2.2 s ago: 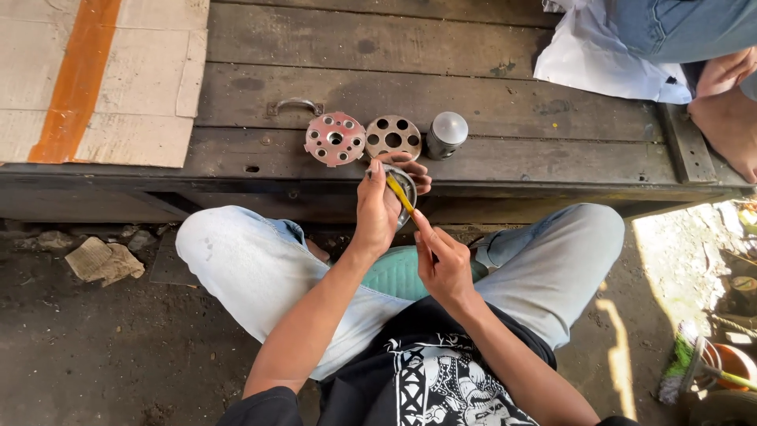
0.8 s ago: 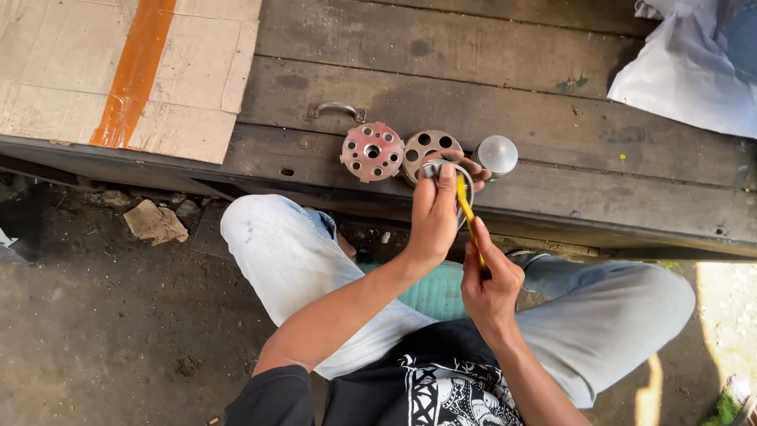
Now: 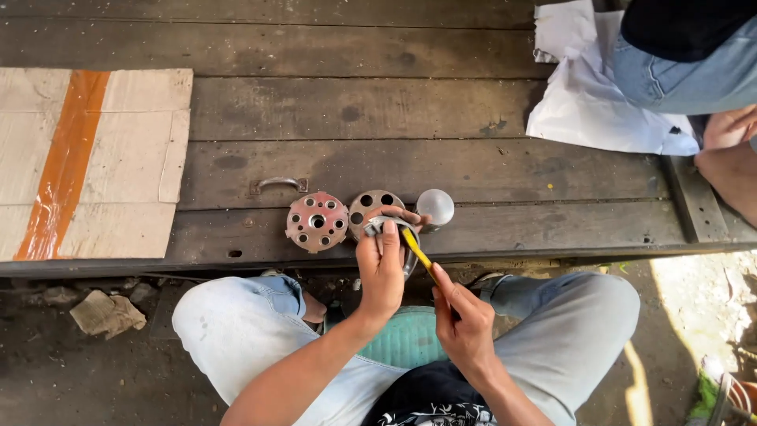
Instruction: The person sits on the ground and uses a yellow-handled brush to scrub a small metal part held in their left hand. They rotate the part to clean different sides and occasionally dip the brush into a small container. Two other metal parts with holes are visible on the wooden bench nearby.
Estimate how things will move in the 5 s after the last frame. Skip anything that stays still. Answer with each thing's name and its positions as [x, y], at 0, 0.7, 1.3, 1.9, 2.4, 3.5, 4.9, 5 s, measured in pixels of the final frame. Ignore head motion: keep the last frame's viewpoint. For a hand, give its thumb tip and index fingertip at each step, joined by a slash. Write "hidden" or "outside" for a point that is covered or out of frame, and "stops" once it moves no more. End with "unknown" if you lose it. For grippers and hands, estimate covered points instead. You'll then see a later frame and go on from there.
curved metal brake shoe: [402, 233] [384, 217] [377, 219] [388, 224] [386, 223] [386, 228] [381, 228] [377, 226]
yellow-handled brush: [426, 263] [415, 249] [402, 258] [399, 248] [404, 259] [400, 250] [399, 256] [402, 257]
left hand: [390, 222]/[404, 218] [369, 203]/[385, 193] [350, 209]/[370, 200] [361, 211]/[381, 205] [363, 210]/[378, 203] [334, 221]/[382, 206] [335, 219]/[378, 200] [328, 217]/[371, 199]
right hand: [440, 290]/[436, 266] [428, 279]/[425, 253] [414, 285]/[411, 264] [412, 275]/[408, 252] [414, 290]/[414, 263] [411, 280]/[408, 258] [411, 286]/[406, 262] [417, 288]/[409, 264]

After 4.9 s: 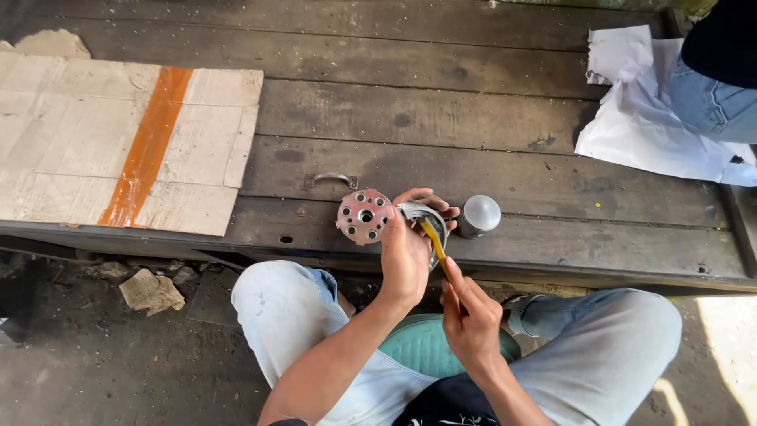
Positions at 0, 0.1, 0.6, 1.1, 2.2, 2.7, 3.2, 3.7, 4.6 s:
curved metal brake shoe: [432, 221] [427, 220] [435, 220] [440, 225] [434, 225] [428, 223] [447, 225] [450, 226] [434, 223]
yellow-handled brush: [441, 254] [444, 256] [433, 248] [438, 253] [434, 261] [454, 264] [448, 257] stops
left hand: [390, 209]/[429, 196] [383, 206]/[423, 194] [391, 203]/[431, 192] [393, 208]/[437, 200] [386, 212]/[426, 197] [393, 218]/[430, 199] [405, 214]/[444, 199] [401, 209]/[451, 201] [394, 212]/[436, 202]
right hand: [450, 285]/[449, 261] [456, 288]/[452, 263] [450, 278]/[443, 252] [447, 285]/[447, 255] [439, 293]/[442, 260] [467, 294]/[465, 266] [462, 289]/[458, 263] [465, 287]/[463, 262] [474, 290]/[462, 262]

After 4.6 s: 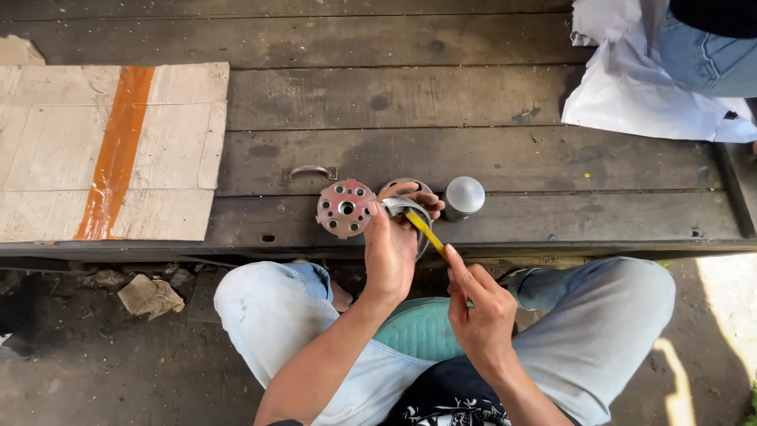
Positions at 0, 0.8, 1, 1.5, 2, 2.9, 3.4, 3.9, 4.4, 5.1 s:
curved metal brake shoe: [415, 212] [396, 212] [402, 218] [385, 231] [397, 237] [404, 248] [421, 260] [418, 259] [415, 256] [404, 252]
yellow-handled brush: [438, 245] [450, 265] [443, 249] [437, 260] [426, 264] [443, 279] [463, 272] [466, 268] [467, 253] [457, 262]
left hand: [372, 204]/[416, 190] [356, 188]/[391, 192] [386, 203]/[416, 209] [350, 193]/[385, 207] [366, 201]/[369, 212] [352, 195]/[373, 200] [364, 201]/[388, 204] [365, 217]/[385, 220] [365, 213]/[386, 216] [352, 206]/[370, 211]
right hand: [465, 276]/[450, 248] [460, 291]/[461, 265] [454, 276]/[452, 248] [444, 287]/[446, 262] [435, 290]/[439, 268] [449, 296]/[454, 277] [468, 297]/[472, 270] [474, 297]/[478, 270] [477, 281]/[480, 258] [466, 296]/[469, 268]

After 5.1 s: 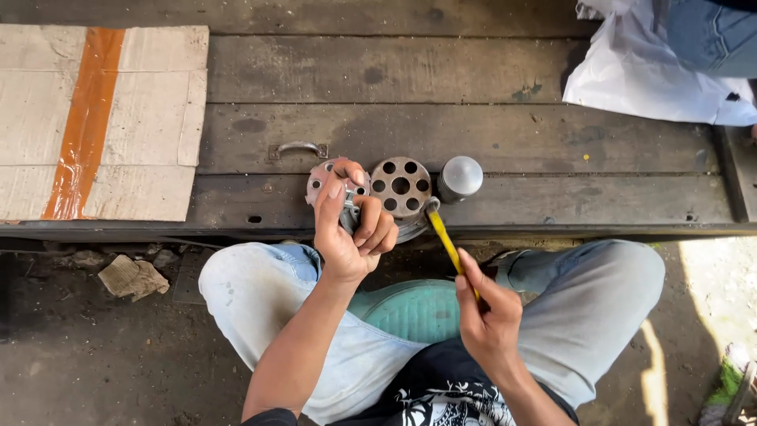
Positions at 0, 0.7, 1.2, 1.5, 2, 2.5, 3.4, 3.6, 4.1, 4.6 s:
curved metal brake shoe: [397, 235] [392, 232] [399, 239] [394, 234] [397, 235] [397, 210] [401, 223] [403, 223] [400, 226] [400, 229]
yellow-handled brush: [451, 246] [451, 244] [458, 252] [452, 249] [455, 246] [465, 246] [456, 250] [462, 256] [451, 256] [462, 264]
left hand: [342, 186]/[361, 191] [333, 188]/[354, 204] [343, 191]/[363, 207] [337, 192]/[358, 207] [342, 188]/[360, 207] [363, 184]/[385, 197] [391, 243]/[424, 211] [393, 245]/[428, 208] [389, 236]/[427, 205] [418, 248]/[452, 223]
right hand: [460, 281]/[464, 252] [464, 276]/[465, 250] [469, 284]/[473, 259] [466, 280]/[462, 252] [470, 275]/[468, 249] [482, 276]/[479, 250] [471, 275]/[466, 246] [473, 278]/[465, 252] [470, 282]/[463, 257] [488, 281]/[472, 265]

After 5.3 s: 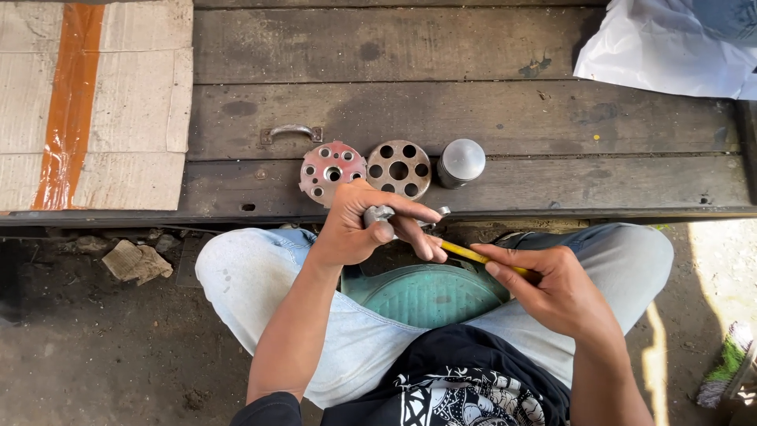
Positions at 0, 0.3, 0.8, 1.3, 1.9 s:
yellow-handled brush: [473, 256] [451, 258] [467, 255] [463, 246] [422, 233]
left hand: [389, 240]/[438, 224] [389, 237]/[435, 226] [379, 215]/[429, 210] [375, 186]/[431, 179] [346, 152]/[417, 169]
right hand: [497, 270]/[478, 257] [476, 278]/[461, 262] [488, 276]/[473, 257] [485, 266]/[472, 248] [442, 256]/[429, 232]

